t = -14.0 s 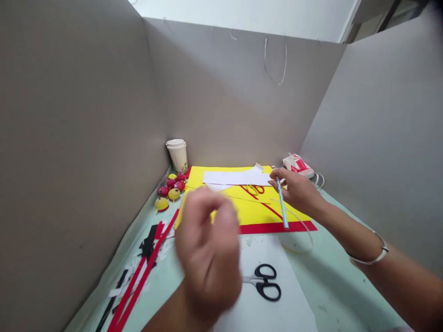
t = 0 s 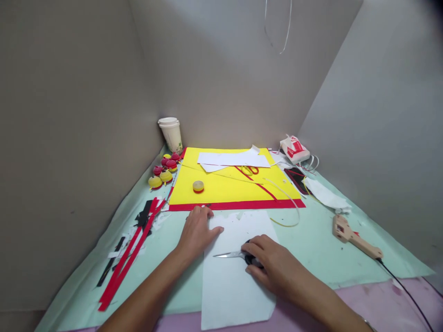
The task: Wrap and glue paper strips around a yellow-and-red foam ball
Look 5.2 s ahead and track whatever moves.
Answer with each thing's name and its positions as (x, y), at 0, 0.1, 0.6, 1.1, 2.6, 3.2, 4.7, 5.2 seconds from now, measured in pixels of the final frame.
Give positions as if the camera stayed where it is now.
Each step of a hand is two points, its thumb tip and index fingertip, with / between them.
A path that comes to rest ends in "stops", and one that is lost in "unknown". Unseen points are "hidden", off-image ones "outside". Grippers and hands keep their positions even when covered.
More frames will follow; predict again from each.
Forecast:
black-handled scissors: (242, 255) (245, 258) (284, 210) hidden (256, 233) stops
white paper sheet with torn edges: (235, 271) (236, 273) (239, 268) (229, 257) (284, 162) (276, 168) stops
left hand: (218, 226)/(212, 219) (215, 223)/(211, 220) (217, 219)/(210, 218) (202, 203)/(195, 203) (207, 206)/(198, 218) (212, 214)/(203, 227) (197, 203)/(195, 220) unknown
right hand: (253, 269)/(241, 256) (258, 269)/(244, 255) (285, 215)/(283, 210) (267, 235)/(260, 232) (302, 154)/(303, 157) (226, 169)/(225, 163) (228, 176)/(226, 175) (227, 207)/(223, 203)

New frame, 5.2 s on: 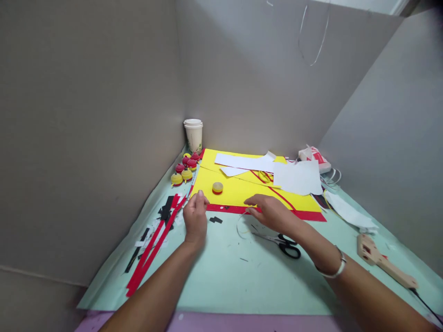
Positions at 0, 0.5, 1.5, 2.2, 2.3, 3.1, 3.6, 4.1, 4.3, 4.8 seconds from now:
black-handled scissors: (279, 242) (279, 242) (279, 242) (279, 242) (279, 242) (281, 240) (298, 240) (278, 247) (260, 258) (286, 272)
yellow-and-red foam ball: (217, 187) (217, 189) (270, 251) (255, 253) (255, 253) (256, 253) (251, 241) (219, 198) stops
thin curled yellow paper strip: (240, 219) (240, 219) (240, 219) (255, 194) (260, 187) (280, 174) stops
right hand: (249, 210)/(244, 205) (216, 194)/(221, 178) (271, 262)/(262, 233) (270, 199)/(269, 202) (273, 188)/(271, 191) (292, 255)/(283, 237) (304, 250)/(299, 239) (283, 259)/(279, 244) (263, 274)/(259, 259) (286, 290)/(284, 267)

